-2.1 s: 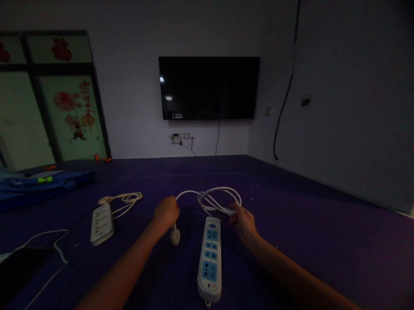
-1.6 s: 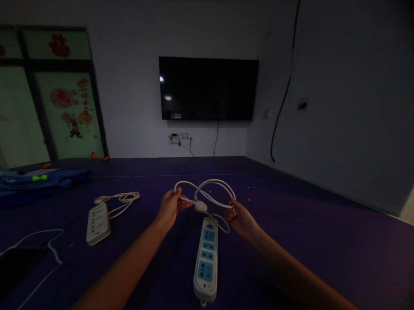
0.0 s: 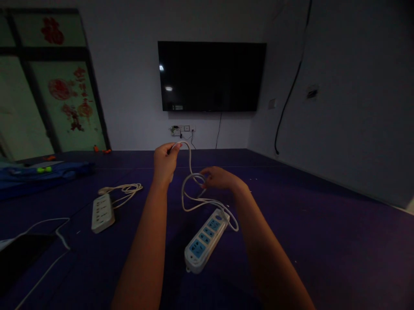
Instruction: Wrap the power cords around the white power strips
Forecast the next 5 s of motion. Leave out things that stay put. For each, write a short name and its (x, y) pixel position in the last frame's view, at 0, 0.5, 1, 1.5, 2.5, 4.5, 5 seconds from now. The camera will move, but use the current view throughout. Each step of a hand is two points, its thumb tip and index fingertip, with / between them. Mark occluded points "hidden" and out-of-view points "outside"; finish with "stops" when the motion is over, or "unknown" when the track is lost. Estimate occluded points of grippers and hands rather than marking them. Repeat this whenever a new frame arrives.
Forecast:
left hand: (180, 145)/(182, 151) (155, 143)/(157, 144) (156, 143)/(159, 143) (154, 151)/(158, 151) (193, 177)/(191, 177) (190, 156)/(194, 155) (184, 150)/(200, 155)
right hand: (203, 189)/(198, 178) (208, 202)/(202, 188) (212, 203)/(206, 198) (228, 148)/(226, 145) (249, 128)/(236, 127) (246, 158)/(239, 154) (201, 158)/(202, 149)

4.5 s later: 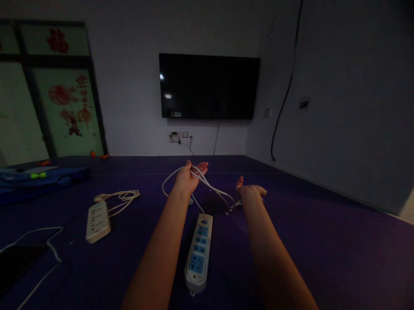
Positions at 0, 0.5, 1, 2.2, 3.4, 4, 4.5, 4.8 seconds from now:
white corded power strip with blue sockets: (199, 249) (199, 248) (199, 249) (200, 249) (199, 246) (198, 246) (202, 245) (202, 236)
left hand: (190, 163)/(193, 162) (184, 157)/(200, 162) (192, 158)/(200, 166) (195, 156)/(190, 158) (203, 156)/(199, 159) (222, 197)/(215, 183) (223, 234)/(216, 214) (213, 228)/(213, 215)
right hand: (244, 165)/(238, 161) (201, 166)/(202, 156) (215, 164)/(212, 156) (231, 171)/(240, 170) (200, 170)/(200, 174) (266, 140)/(255, 132) (278, 151)/(273, 148) (250, 169)/(248, 171)

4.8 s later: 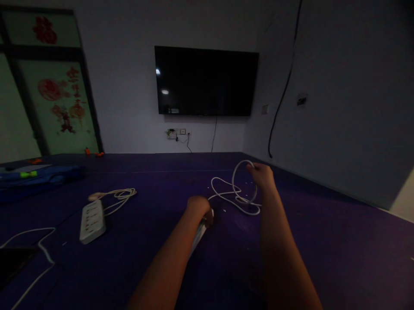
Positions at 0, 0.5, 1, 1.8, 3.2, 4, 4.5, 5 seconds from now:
white corded power strip with blue sockets: (200, 234) (161, 155) (170, 151) (175, 158) (185, 173) (198, 160) (199, 162) (202, 159)
left hand: (211, 226)/(211, 213) (175, 152)/(162, 140) (185, 147)/(173, 132) (192, 151)/(179, 140) (203, 182)/(213, 144) (215, 164)/(195, 133) (215, 162)/(199, 141) (217, 164)/(202, 140)
right hand: (248, 167)/(246, 168) (239, 181)/(255, 168) (214, 147)/(199, 150) (200, 167)/(198, 169) (207, 167)/(212, 164) (210, 158)/(213, 160) (212, 170)/(209, 160) (208, 159)/(207, 154)

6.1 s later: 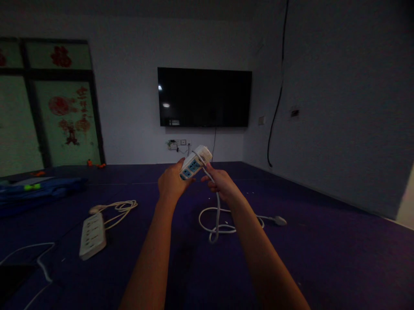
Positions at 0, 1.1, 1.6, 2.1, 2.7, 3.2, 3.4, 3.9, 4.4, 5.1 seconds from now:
white corded power strip with blue sockets: (191, 167) (201, 167) (203, 168) (203, 173) (197, 167) (197, 165) (199, 165) (202, 169) (205, 178) (197, 163)
left hand: (193, 180)/(185, 159) (198, 179)/(195, 158) (204, 180)/(198, 159) (205, 175)/(207, 178) (198, 185)/(191, 171) (189, 177)/(186, 159) (190, 177)/(187, 159) (202, 181)/(194, 166) (205, 177)/(212, 187) (201, 174)/(196, 174)
right hand: (205, 161)/(202, 173) (213, 157)/(212, 172) (212, 160)/(212, 175) (215, 154)/(218, 171) (214, 157)/(206, 173) (211, 157)/(205, 172) (211, 158)/(206, 173) (215, 158)/(216, 174) (216, 156)/(221, 172) (224, 156)/(211, 173)

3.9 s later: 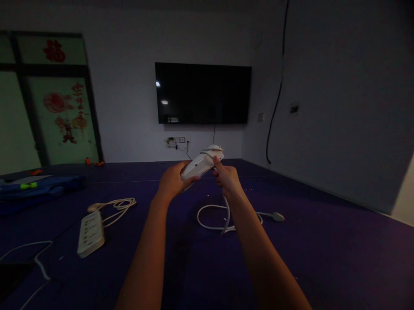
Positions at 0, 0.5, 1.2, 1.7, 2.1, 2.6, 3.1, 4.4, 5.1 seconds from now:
white corded power strip with blue sockets: (199, 166) (203, 175) (195, 160) (204, 161) (208, 159) (207, 165) (204, 162) (206, 160) (211, 161)
left hand: (200, 178)/(192, 164) (203, 174)/(210, 185) (198, 171)/(193, 171) (205, 173)/(194, 157) (210, 176)/(196, 154) (196, 169)/(202, 169) (189, 162)/(204, 167) (202, 177)/(198, 163) (205, 180)/(198, 159)
right hand: (213, 155)/(214, 171) (214, 153)/(219, 169) (222, 153)/(209, 171) (223, 146)/(212, 168) (217, 150)/(215, 168) (221, 147)/(222, 170) (225, 146)/(213, 166) (232, 147)/(212, 164) (225, 147)/(220, 168)

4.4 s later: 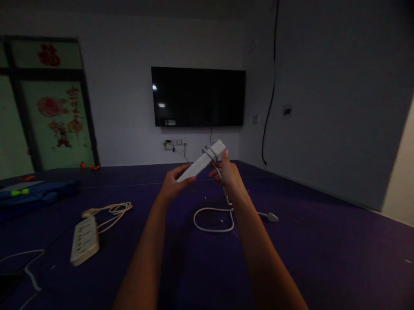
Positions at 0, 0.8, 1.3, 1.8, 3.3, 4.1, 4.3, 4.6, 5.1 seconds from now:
left hand: (196, 179)/(194, 165) (200, 182)/(193, 162) (190, 165)/(193, 170) (190, 168)/(207, 176) (196, 178)/(194, 172) (201, 182)/(193, 161) (201, 183)/(193, 163) (180, 162)/(199, 176) (188, 173)/(198, 171)
right hand: (226, 149)/(207, 166) (219, 150)/(214, 170) (224, 147)/(217, 171) unknown

